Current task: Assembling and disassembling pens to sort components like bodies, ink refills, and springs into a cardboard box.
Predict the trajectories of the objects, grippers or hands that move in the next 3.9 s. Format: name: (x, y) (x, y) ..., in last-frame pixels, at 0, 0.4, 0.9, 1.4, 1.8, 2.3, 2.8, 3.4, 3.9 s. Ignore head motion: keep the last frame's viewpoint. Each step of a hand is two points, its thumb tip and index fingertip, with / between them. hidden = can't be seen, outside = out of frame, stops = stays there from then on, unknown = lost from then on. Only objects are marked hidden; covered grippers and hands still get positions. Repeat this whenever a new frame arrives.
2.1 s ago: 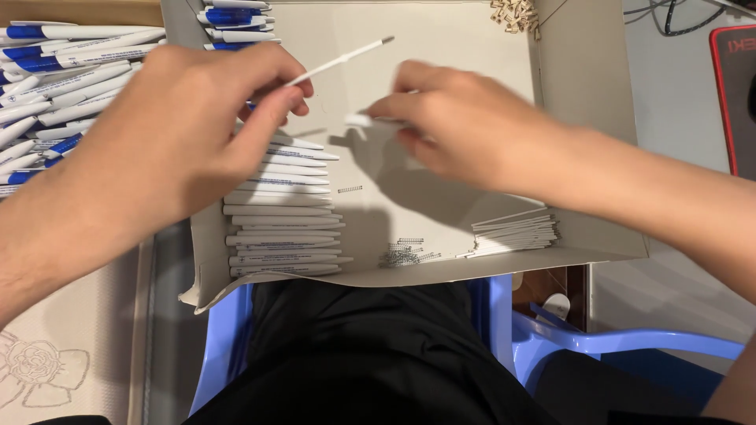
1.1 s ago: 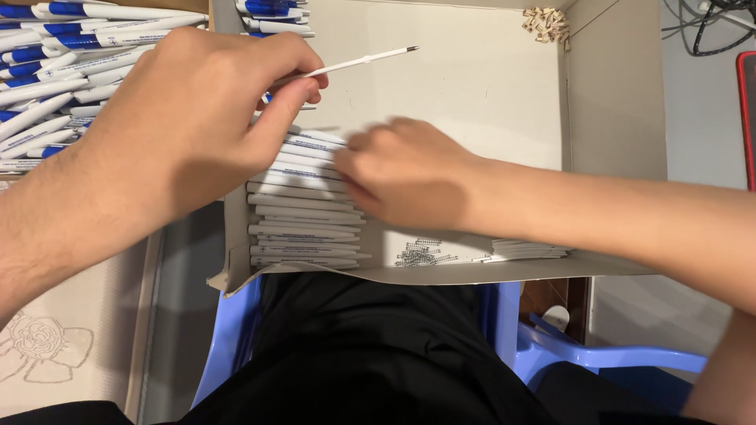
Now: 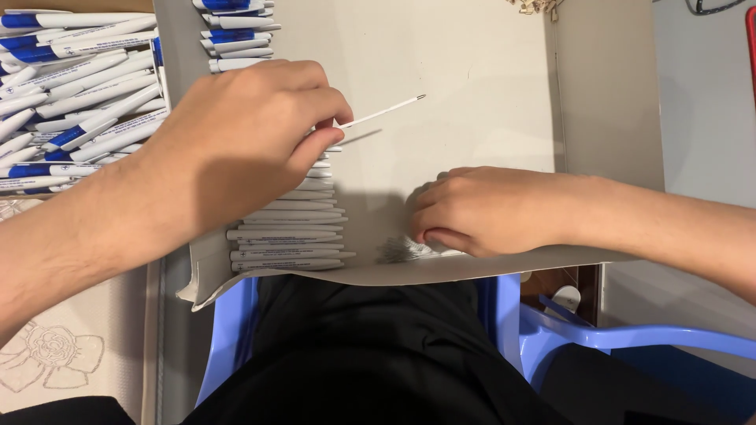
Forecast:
white ink refill: (372, 116) (380, 136) (420, 151) (517, 182) (509, 211) (509, 217) (525, 216) hidden hidden
white pen barrel: hidden hidden hidden hidden hidden (79, 73) outside (443, 114) (454, 100)
left hand: (332, 128)/(316, 142) (350, 149)/(340, 152) (399, 153)/(388, 161) (78, 3)/outside (70, 89)/(63, 58) (78, 89)/(83, 80) outside (413, 144)/(437, 108) (389, 119)/(356, 112)
right hand: (428, 237)/(429, 244) (409, 167)/(400, 179) (429, 155)/(433, 138) (535, 181)/(543, 175) (525, 201)/(529, 201) (535, 204)/(555, 217) (529, 155)/(527, 152) (446, 130)/(428, 72) (459, 114)/(441, 87)

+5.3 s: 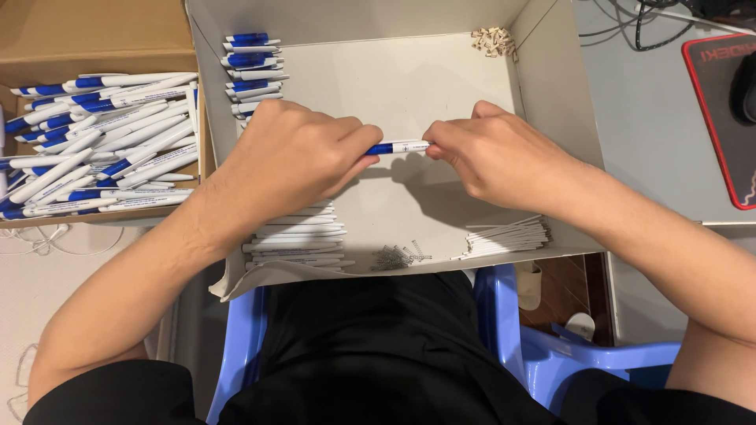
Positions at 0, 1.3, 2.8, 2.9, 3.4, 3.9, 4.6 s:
white pen barrel: (419, 146) (406, 160) (413, 152) stops
left hand: (377, 156)/(345, 150) (368, 183)/(368, 154) (361, 156)/(364, 146) (360, 157)/(370, 146) (359, 156)/(364, 148) (371, 180)/(370, 142) (379, 177)/(374, 140)
right hand: (443, 149)/(452, 159) (423, 166)/(422, 161) (425, 159)/(422, 152) (425, 161)/(423, 150) (423, 161)/(425, 158) (425, 160)/(424, 151) (424, 157)/(413, 149)

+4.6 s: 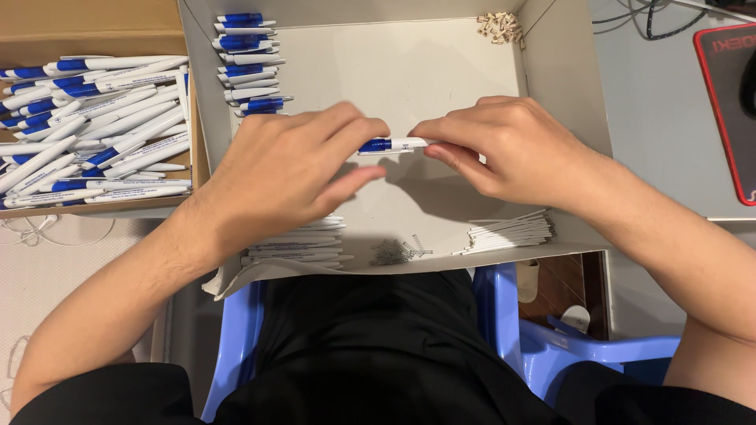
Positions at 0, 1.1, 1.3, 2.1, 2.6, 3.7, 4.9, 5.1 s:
white pen barrel: (416, 143) (417, 140) (417, 138) (448, 116) (451, 127) (529, 55) (461, 79) (428, 116)
blue pen top with clip: (376, 145) (371, 147) (372, 144) (360, 126) (369, 119) (250, 47) hidden hidden
left hand: (382, 169)/(377, 130) (370, 157)/(367, 141) (367, 151)/(362, 142) (354, 136)/(361, 122) (369, 128)/(370, 110) (239, 49)/(231, 39) (276, 70)/(266, 57) (361, 126)/(362, 98)
right hand: (430, 149)/(418, 140) (430, 150)/(415, 135) (428, 145)/(417, 130) (447, 128)/(443, 116) (440, 137)/(417, 170) outside/(500, 25) (474, 82)/(449, 74) (442, 123)/(422, 96)

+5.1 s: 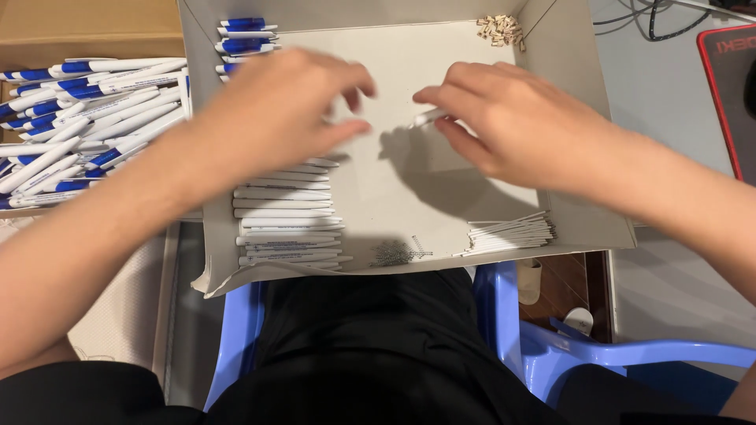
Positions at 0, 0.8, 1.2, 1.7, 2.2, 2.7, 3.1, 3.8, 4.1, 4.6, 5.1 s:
white pen barrel: (430, 117) (445, 127) (436, 148) (405, 223) (407, 238) (472, 181) (493, 182) (497, 120) (434, 135) (305, 157) (253, 146)
white ink refill: hidden (377, 154) (385, 156) (361, 143) (386, 145) (443, 190) (482, 221) (516, 228) hidden hidden hidden
small metal spring: hidden (397, 151) (414, 152) hidden hidden hidden hidden hidden hidden hidden hidden
left hand: (363, 127)/(364, 99) (389, 168)/(376, 176) (381, 164)/(356, 176) (351, 145)/(313, 163) (378, 149)/(354, 150) (464, 177)/(458, 178) (496, 191)/(484, 188) (457, 167)/(490, 168) (405, 165)/(406, 116) (224, 89)/(212, 73) (122, 166)/(104, 141)
right hand: (444, 124)/(424, 97) (428, 151)/(427, 127) (431, 161)/(432, 156) (415, 227)/(393, 228) (437, 228)/(396, 245) (499, 183)/(447, 193) (516, 187)/(482, 201) (537, 133)/(471, 91) (453, 147)/(438, 136) (319, 173)/(325, 175) (321, 171)/(311, 184)

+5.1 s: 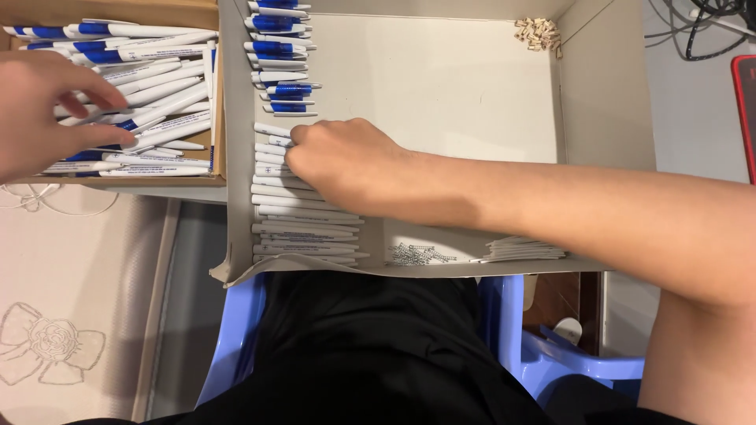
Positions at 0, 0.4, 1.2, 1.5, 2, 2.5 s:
white pen barrel: (281, 131) (278, 129) (311, 137) hidden hidden hidden
white and blue pen: (161, 111) (161, 116) (298, 8) (452, 143) (444, 156) (445, 159)
left hand: (135, 138)/(118, 110) (137, 143)/(132, 123) (171, 23)/outside (402, 133)/(413, 123) (400, 167)/(404, 140) (410, 175)/(411, 148)
right hand: (345, 163)/(333, 176) (318, 168)/(313, 176) (536, 51)/(532, 40) (463, 167)/(454, 128) (466, 162)/(466, 155) (468, 160)/(465, 157)

